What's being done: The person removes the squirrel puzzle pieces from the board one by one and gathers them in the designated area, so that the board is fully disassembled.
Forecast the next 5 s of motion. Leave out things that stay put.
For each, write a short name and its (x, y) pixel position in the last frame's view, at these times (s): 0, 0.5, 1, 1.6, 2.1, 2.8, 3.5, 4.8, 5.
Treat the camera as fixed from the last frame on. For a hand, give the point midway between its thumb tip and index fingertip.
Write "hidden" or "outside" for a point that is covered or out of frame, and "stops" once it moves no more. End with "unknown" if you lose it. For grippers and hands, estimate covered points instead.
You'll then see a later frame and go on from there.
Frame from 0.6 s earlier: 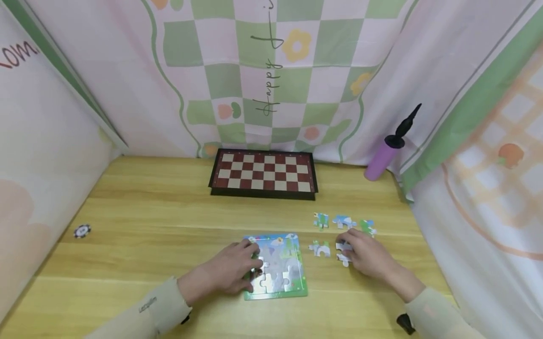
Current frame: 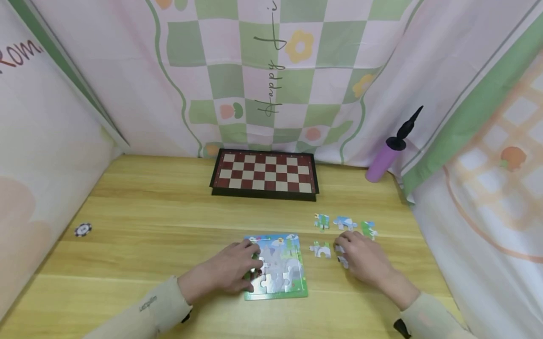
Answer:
left hand: (268, 282) (269, 278) (271, 265) (269, 261) stops
right hand: (350, 249) (329, 245) (278, 261) (265, 269) (264, 266) (265, 264) (269, 273) (269, 276) (268, 278)

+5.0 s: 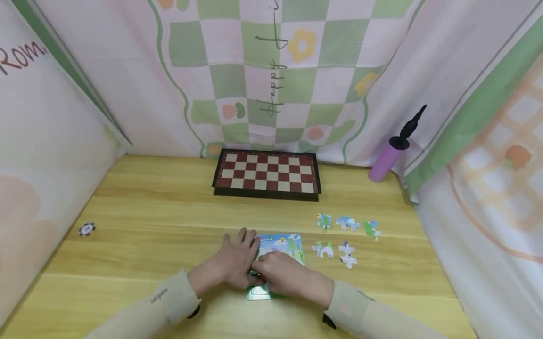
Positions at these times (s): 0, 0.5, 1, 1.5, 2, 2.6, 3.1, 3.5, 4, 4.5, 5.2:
green, white and brown jigsaw piece: (256, 269) (256, 269) (261, 265) (302, 230) (360, 235) (378, 254) (376, 254) (373, 253) (381, 257) stops
right hand: (270, 278) (271, 277) (275, 266) (316, 233) (371, 235) (387, 256) (386, 255) (381, 247) (326, 251) (299, 278) (301, 278)

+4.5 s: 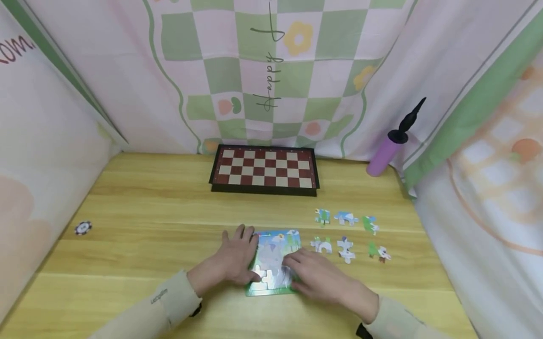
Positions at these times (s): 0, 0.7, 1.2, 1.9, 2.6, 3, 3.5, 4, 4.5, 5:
gray and green corner jigsaw piece: (292, 276) (292, 276) (292, 276) (290, 275) (313, 264) (327, 275) (324, 281) (324, 282) (324, 277) (324, 277)
right hand: (297, 274) (299, 274) (299, 274) (299, 278) (320, 265) (333, 274) (330, 278) (329, 278) (325, 276) (293, 271)

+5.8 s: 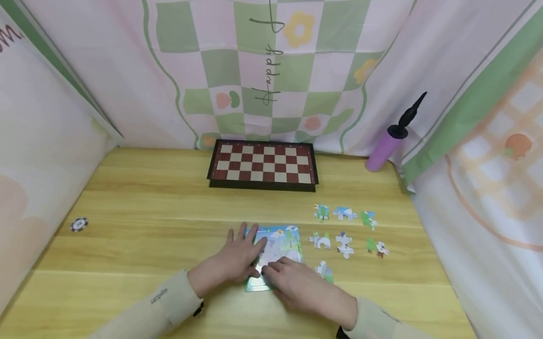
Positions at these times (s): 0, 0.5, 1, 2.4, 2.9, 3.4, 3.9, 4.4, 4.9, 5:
pale gray jigsaw piece: (271, 277) (268, 276) (270, 274) (350, 263) (354, 277) (351, 276) (351, 277) (356, 278) stops
right hand: (279, 278) (285, 273) (286, 275) (357, 260) (359, 275) (357, 275) (357, 274) (344, 259) (284, 264) (275, 268)

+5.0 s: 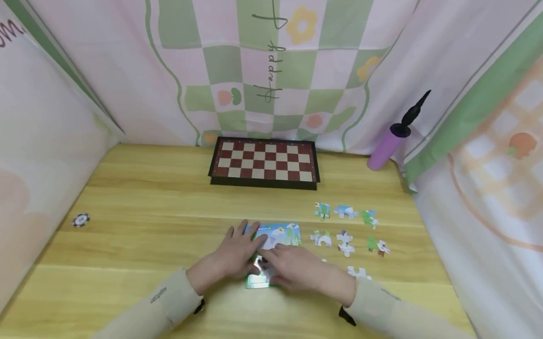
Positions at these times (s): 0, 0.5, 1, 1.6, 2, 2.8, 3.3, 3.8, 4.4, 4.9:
green corner jigsaw piece: (257, 277) (257, 277) (254, 273) (258, 275) (287, 262) (393, 280) (392, 281) (389, 284) (392, 281) hidden
right hand: (276, 265) (267, 267) (265, 268) (268, 276) (296, 264) (398, 280) (395, 281) (388, 263) (338, 215) (309, 199)

